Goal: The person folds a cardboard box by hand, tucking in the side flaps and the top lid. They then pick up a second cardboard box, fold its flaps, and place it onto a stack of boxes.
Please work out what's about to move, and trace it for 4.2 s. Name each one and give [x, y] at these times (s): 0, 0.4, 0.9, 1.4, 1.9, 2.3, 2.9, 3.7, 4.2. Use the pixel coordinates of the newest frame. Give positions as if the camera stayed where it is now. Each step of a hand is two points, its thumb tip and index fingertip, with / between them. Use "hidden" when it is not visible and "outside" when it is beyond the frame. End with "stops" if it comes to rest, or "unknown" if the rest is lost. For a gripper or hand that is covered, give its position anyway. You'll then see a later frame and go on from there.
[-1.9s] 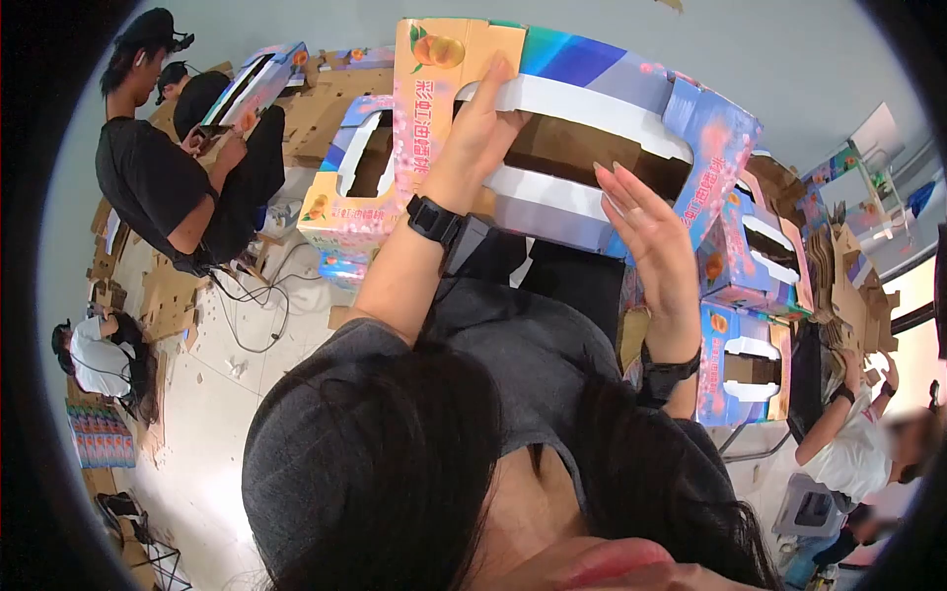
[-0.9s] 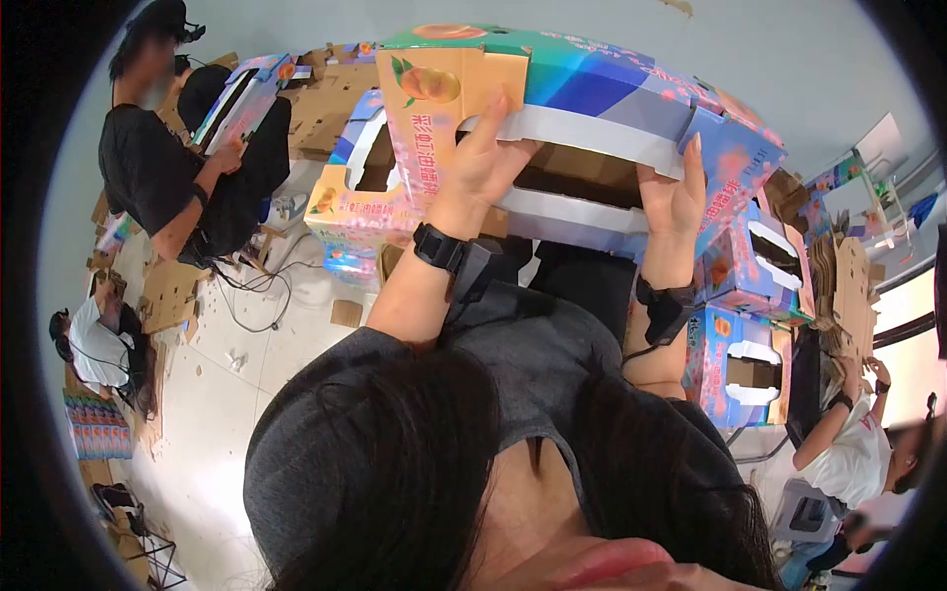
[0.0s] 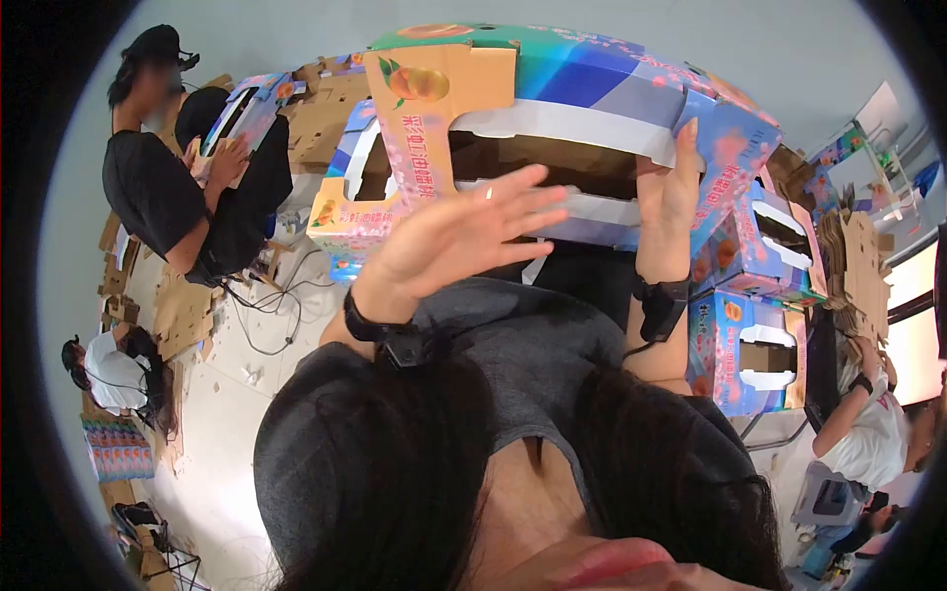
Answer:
colorful peach-print cardboard box: [570, 140] [562, 144] [553, 161] [551, 157] [550, 163] [554, 159] [547, 158] [537, 154] [554, 193]
left hand: [481, 160]/[556, 180] [325, 179]/[329, 176] [385, 213]/[367, 162] [393, 164]/[363, 101] [405, 221]/[407, 176] [400, 203]/[400, 169] [377, 196]/[394, 174] [357, 203]/[370, 184] [366, 215]/[372, 181]
right hand: [692, 124]/[677, 109] [686, 132]/[673, 117] [679, 148]/[660, 121] [684, 153]/[659, 125] [682, 148]/[654, 123] [678, 134]/[657, 114] [609, 149]/[594, 129] [753, 172]/[757, 156] [728, 244]/[741, 191]

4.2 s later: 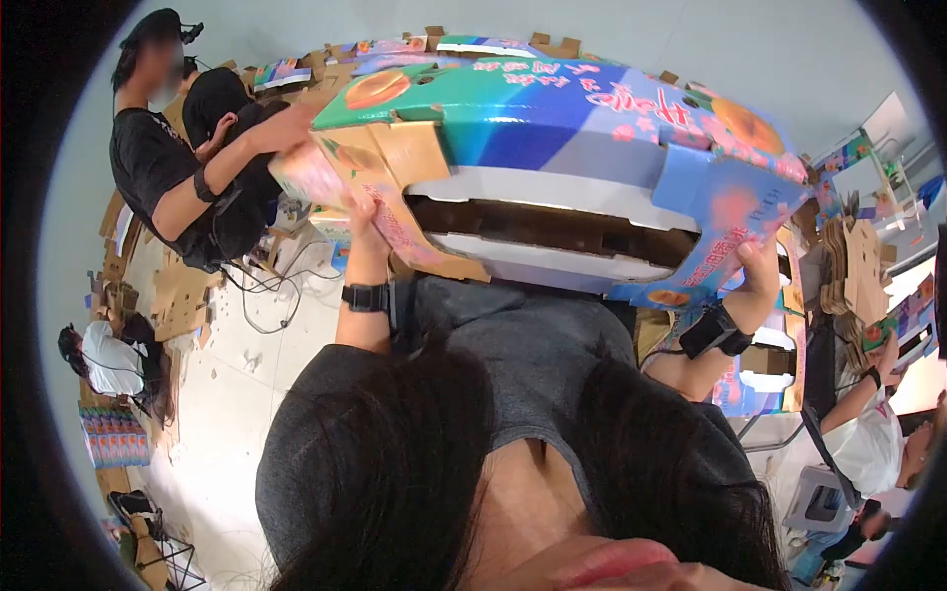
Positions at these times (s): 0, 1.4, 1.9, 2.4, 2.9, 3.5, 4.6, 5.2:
colorful peach-print cardboard box: [559, 185] [585, 79] [585, 90] [621, 123] [660, 121] [672, 108] [632, 120] [601, 131]
left hand: [366, 202]/[374, 167] [578, 224]/[476, 124] [523, 220]/[454, 121] [510, 238]/[480, 131] [510, 245]/[496, 148] [465, 252]/[458, 128] [541, 258]/[540, 219] [524, 229]/[520, 203]
right hand: [734, 243]/[748, 191] [703, 185]/[678, 150] [673, 169]/[704, 145] [690, 212]/[679, 186] [698, 225]/[688, 201] [655, 233]/[671, 179] [629, 224]/[643, 187] [566, 227]/[584, 195]

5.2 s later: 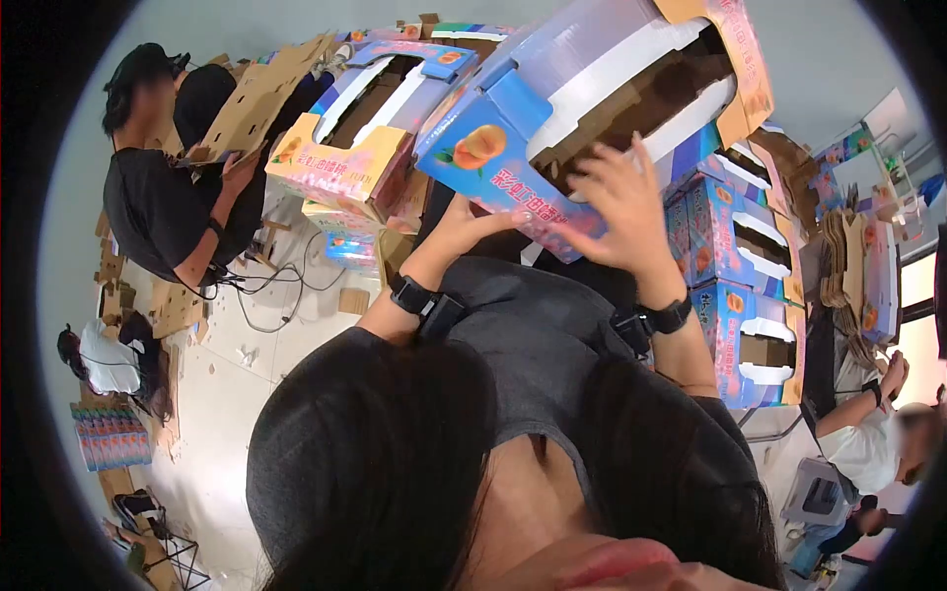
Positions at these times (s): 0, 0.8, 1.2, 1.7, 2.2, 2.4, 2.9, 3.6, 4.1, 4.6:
colorful peach-print cardboard box: [599, 115] [793, 160] [788, 229] [770, 237] stops
colorful peach-print cardboard box: [370, 118] [370, 118] [370, 118] [370, 118] [370, 118] [375, 113] [374, 112] [486, 73] [528, 88] [548, 109]
left hand: [520, 217]/[516, 190] [473, 194]/[412, 122] [466, 180]/[432, 127] [461, 178]/[438, 135] [390, 158]/[350, 111] [404, 172]/[357, 117] [400, 171]/[362, 158] [441, 185]/[414, 154] [454, 194]/[447, 160] [470, 212]/[439, 166]
right hand: [564, 215]/[582, 182] [731, 178]/[749, 201] [789, 216]/[789, 239] [757, 211]/[764, 229] [731, 253]/[730, 214] [682, 255]/[668, 199] [685, 249]/[672, 214] [698, 229]/[703, 206] [606, 189]/[622, 132] [595, 161]/[598, 140]

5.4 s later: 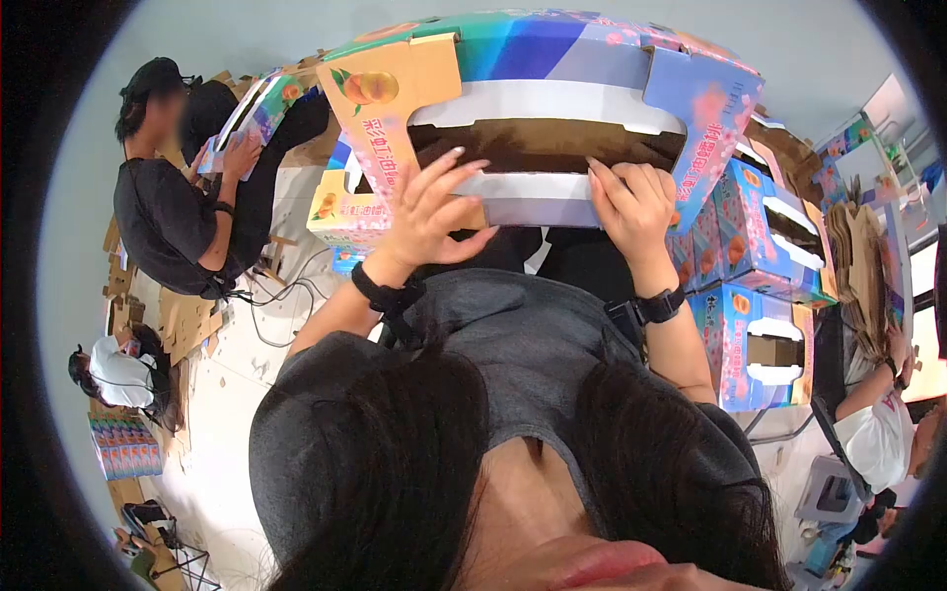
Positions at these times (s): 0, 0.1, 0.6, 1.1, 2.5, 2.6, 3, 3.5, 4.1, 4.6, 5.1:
colorful peach-print cardboard box: [545, 127] [542, 127] [544, 98] [541, 105] [540, 100] [540, 98] [540, 94] [550, 122] [549, 138] [548, 152] [545, 158]
left hand: [490, 221]/[475, 194] [520, 217]/[517, 180] [539, 140]/[522, 107] [537, 84]/[527, 85] [492, 83]/[517, 84] [490, 83]/[515, 86] [498, 119]/[507, 110] [534, 218]/[522, 179] [494, 245]/[474, 169] [525, 243]/[505, 152] [512, 244]/[504, 166]
right hand: [593, 176]/[594, 162] [592, 168]/[595, 154] [570, 130]/[597, 115] [563, 91]/[590, 105] [587, 83]/[591, 92] [587, 84]/[591, 91] [588, 122]/[595, 123] [596, 197]/[596, 181] [593, 218]/[595, 198] [675, 280]/[667, 275] [667, 234]/[739, 147]

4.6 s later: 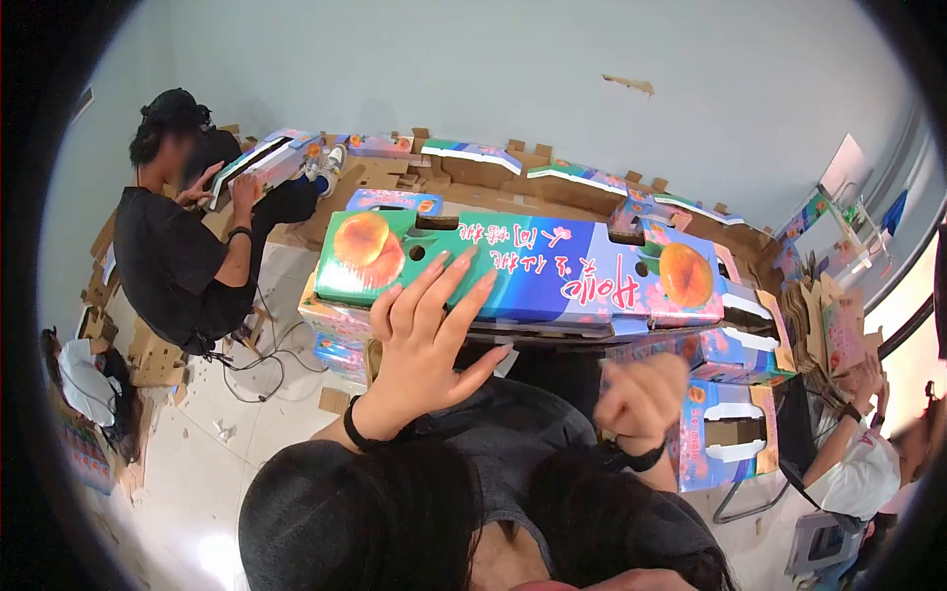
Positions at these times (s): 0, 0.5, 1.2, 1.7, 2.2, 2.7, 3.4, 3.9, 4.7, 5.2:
colorful peach-print cardboard box: [518, 278] [515, 282] [511, 296] [504, 297] [505, 299] [539, 259] [543, 263] [523, 230] [597, 237] [617, 258]
left hand: [496, 347]/[486, 277] [486, 347]/[485, 288] [487, 354]/[490, 302] [486, 357]/[490, 304] [489, 364]/[493, 307] [483, 364]/[476, 355] [504, 350]/[509, 306] [457, 331]/[451, 253] [498, 365]/[461, 260] [525, 380]/[531, 324]
right hand: [615, 373]/[607, 369] [607, 338]/[666, 265] [611, 352]/[668, 284] [608, 356]/[664, 290] [610, 358]/[665, 297] [647, 317]/[696, 275] [661, 365]/[716, 307] [687, 357]/[726, 296] [655, 324]/[653, 301] [674, 324]/[654, 303]

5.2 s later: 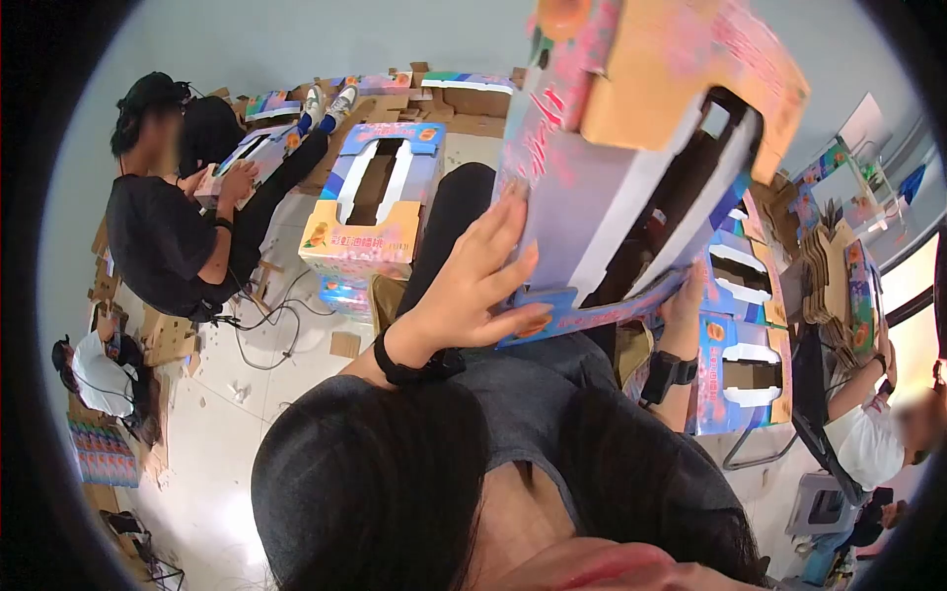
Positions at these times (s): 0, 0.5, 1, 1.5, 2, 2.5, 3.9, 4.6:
colorful peach-print cardboard box: [639, 177] [639, 189] [653, 187] [611, 157] [677, 173] [757, 248] [743, 253] [742, 257]
left hand: [541, 309]/[549, 243] [532, 322]/[486, 180] [515, 319]/[494, 188] [509, 275]/[465, 177] [466, 253]/[446, 184] [453, 236]/[456, 201] [476, 262]/[482, 254] [478, 260]/[482, 254]
right hand: [698, 254]/[676, 231] [686, 276]/[672, 246] [647, 324]/[639, 300] [655, 269]/[643, 264] [696, 268]/[677, 252] [765, 291]/[743, 284] [707, 256]/[733, 242] [703, 258]/[730, 244]

